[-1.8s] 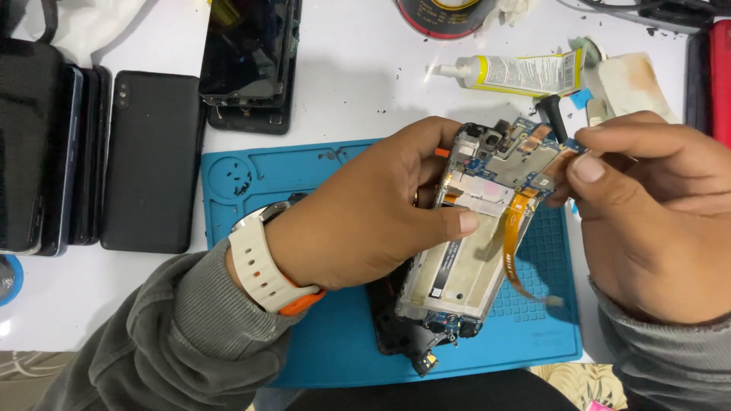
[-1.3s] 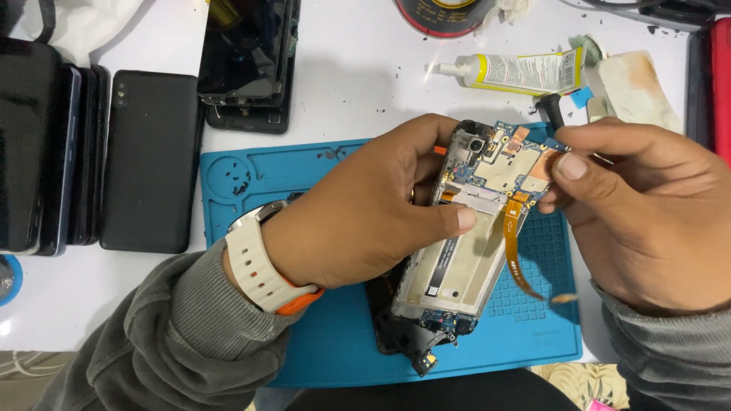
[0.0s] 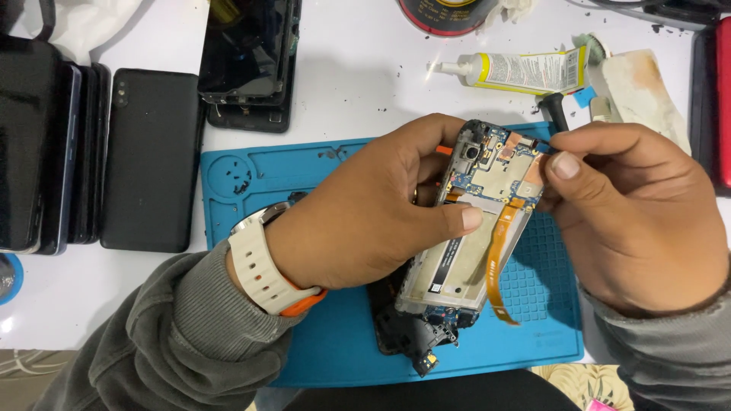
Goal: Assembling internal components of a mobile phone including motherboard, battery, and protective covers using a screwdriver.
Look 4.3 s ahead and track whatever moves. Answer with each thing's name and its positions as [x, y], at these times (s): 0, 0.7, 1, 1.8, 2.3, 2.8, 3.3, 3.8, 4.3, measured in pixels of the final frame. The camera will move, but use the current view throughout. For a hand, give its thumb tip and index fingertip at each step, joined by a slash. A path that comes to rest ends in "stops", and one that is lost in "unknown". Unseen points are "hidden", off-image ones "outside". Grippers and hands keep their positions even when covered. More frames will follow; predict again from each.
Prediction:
phone chassis with metal midframe: [468, 228] [477, 230] [474, 234] [465, 245] [470, 251] [475, 235] [473, 230] [500, 233] [493, 231]
blue motherboard with orange flex cable: [503, 169] [511, 183] [509, 191] [491, 199] [505, 207] [504, 186] [500, 175] [518, 169] [514, 171]
left hand: [484, 213]/[498, 145] [491, 194]/[512, 168] [487, 191]/[519, 175] [486, 183]/[480, 209] [492, 197]/[468, 219] [486, 182]/[472, 198] [479, 175]/[486, 173] [479, 203]/[523, 149] [483, 193]/[520, 149]
right hand: [559, 164]/[562, 143] [536, 176]/[563, 149] [540, 182]/[550, 144] [514, 188]/[509, 171] [516, 200]/[523, 182] [526, 193]/[521, 178] [522, 199]/[515, 183] [548, 185]/[539, 164] [541, 190]/[536, 171]

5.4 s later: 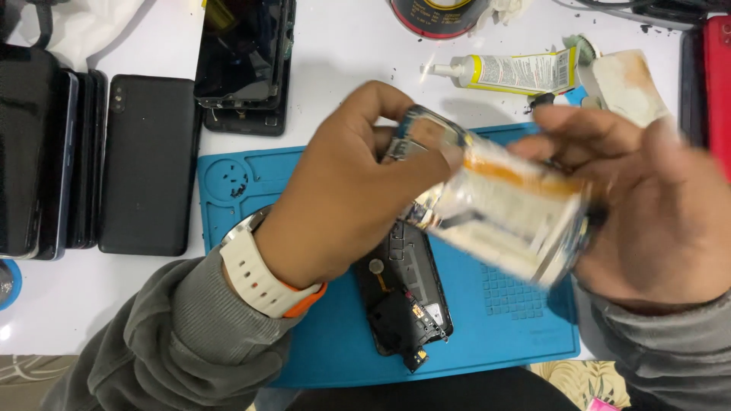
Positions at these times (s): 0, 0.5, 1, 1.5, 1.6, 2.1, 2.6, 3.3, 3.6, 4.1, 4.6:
phone chassis with metal midframe: [491, 200] [502, 228] [489, 269] [491, 275] [491, 275] [488, 278] [488, 280] [486, 281] [487, 285] stops
blue motherboard with orange flex cable: [420, 166] [448, 290] [441, 333] [455, 339] [455, 339] [456, 341] [462, 339] [465, 335] [476, 351] [472, 341] [479, 345]
left hand: [457, 150]/[418, 145] [479, 225]/[434, 230] [497, 235]/[425, 251] [500, 248]/[427, 255] [506, 250]/[427, 257] [501, 247]/[435, 256] [494, 244]/[434, 259] [493, 241]/[432, 253] [501, 250]/[422, 257] [501, 248]/[425, 256] [500, 251]/[432, 261]
right hand: [662, 128]/[544, 124] [573, 178]/[562, 113] [542, 223]/[522, 160] [516, 209]/[545, 205] [515, 208]/[542, 206] [508, 206]/[532, 204] [516, 216]/[521, 213] [527, 220]/[517, 203] [528, 213]/[514, 208] [537, 228]/[528, 210] [537, 225]/[522, 207]

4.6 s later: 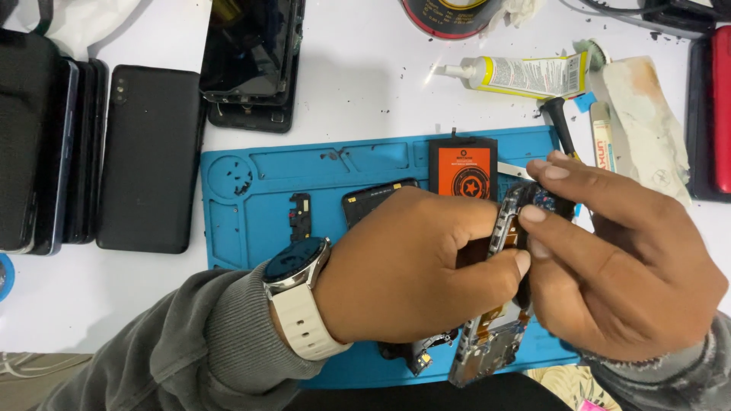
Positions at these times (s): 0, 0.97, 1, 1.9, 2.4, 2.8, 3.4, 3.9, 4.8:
phone chassis with metal midframe: [505, 291] [505, 265] [505, 265] [500, 274] [553, 262] [556, 260] [439, 146] [359, 92] [324, 60]
blue motherboard with orange flex cable: [491, 352] [481, 315] [480, 315] [485, 321] [518, 320] [515, 320] [460, 220] [374, 159] [354, 107]
black plastic speaker cover: [300, 218] [300, 218] [300, 218] [300, 218] [300, 218] [300, 218] [300, 218] [300, 218] [495, 194]
left hand: [515, 256]/[445, 266] [493, 230]/[507, 225] [494, 230]/[509, 225] [493, 234]/[487, 242] [507, 253]/[540, 230] [516, 256]/[541, 231] [378, 77]/[407, 103] [299, 16]/[333, 61] [251, 13]/[264, 43]
right hand: [552, 230]/[537, 212] [520, 235]/[526, 223] [521, 233]/[528, 222] [503, 254]/[508, 215] [528, 253]/[587, 179] [514, 251]/[544, 209] [574, 182]/[608, 119] [439, 274]/[437, 256] [306, 252]/[317, 279]

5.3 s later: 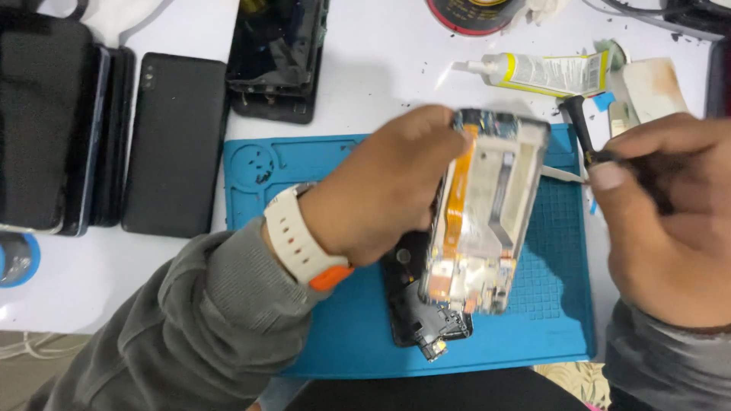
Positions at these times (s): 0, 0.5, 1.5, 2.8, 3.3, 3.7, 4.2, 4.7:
phone chassis with metal midframe: [485, 211] [495, 225] [502, 225] [520, 231] [522, 244] [504, 244] [407, 154] [395, 133]
blue motherboard with orange flex cable: [468, 282] [468, 292] [479, 293] [488, 286] [492, 298] [467, 306] [394, 236] [392, 211]
black plastic speaker cover: [640, 177] [633, 200] [536, 165] [538, 184] [544, 187] [529, 174] [421, 60] [400, 34]
left hand: [470, 129]/[420, 149] [493, 151]/[453, 176] [495, 129]/[508, 188] [522, 174]/[478, 215] [540, 186]/[510, 220] [510, 158]/[481, 203] [403, 48]/[404, 87] [378, 29]/[380, 71]
right hand: [604, 160]/[629, 146] [673, 180]/[671, 167] [587, 165]/[608, 156] [572, 183]/[583, 174] [580, 184]/[591, 172] [578, 179]/[568, 212] [569, 164]/[563, 159] [473, 236]/[457, 217]

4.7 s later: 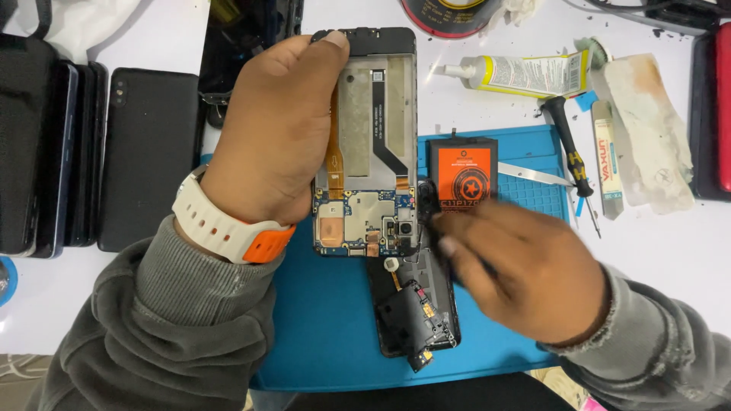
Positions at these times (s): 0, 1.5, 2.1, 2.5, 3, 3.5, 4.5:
phone chassis with metal midframe: [365, 143] [445, 197] [457, 223] [462, 230] [466, 230] [469, 231] [486, 215]
blue motherboard with orange flex cable: [365, 221] [447, 267] [451, 295] [451, 297] [458, 298] [461, 300] [504, 279]
black plastic speaker cover: [368, 41] [447, 112] [467, 146] [474, 154] [476, 150] [479, 149] [452, 119]
orange and black battery: [463, 178] [618, 114] [482, 235] [472, 227] [472, 223] [471, 220] [476, 185]
left hand: [341, 38]/[345, 81] [424, 108]/[438, 127] [454, 141]/[467, 165] [462, 146]/[465, 175] [455, 144]/[463, 163] [457, 141]/[472, 169] [458, 175]/[446, 82]
right hand: [450, 244]/[435, 223] [635, 114]/[668, 38] [496, 221]/[499, 175] [472, 220]/[495, 174] [498, 205]/[533, 115] [496, 194]/[494, 159] [516, 192]/[498, 136]

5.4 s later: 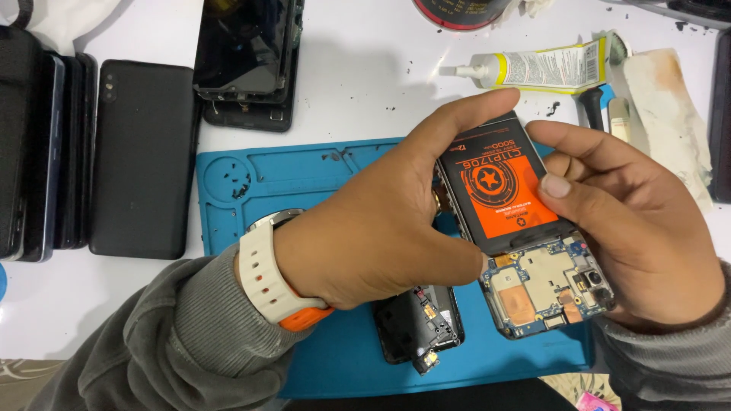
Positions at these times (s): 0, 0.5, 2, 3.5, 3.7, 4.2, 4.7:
phone chassis with metal midframe: [520, 219] [517, 218] [477, 177] [474, 175] stops
blue motherboard with orange flex cable: [546, 285] [544, 289] [490, 257] [481, 255] [481, 255] [481, 251] [481, 247]
black plastic speaker cover: [491, 118] [473, 118] [472, 79] [477, 76] [479, 76] [479, 72] [488, 74]
orange and black battery: [503, 186] [503, 191] [474, 156] stops
left hand: [477, 260]/[524, 96] [476, 267]/[538, 145] [473, 215]/[465, 21] [472, 214]/[475, 29] stops
right hand: [546, 181]/[529, 132] [550, 187]/[543, 124] [508, 227]/[497, 154] [504, 229]/[506, 155] [504, 230]/[511, 155] [506, 227]/[507, 149] [501, 225]/[513, 148]

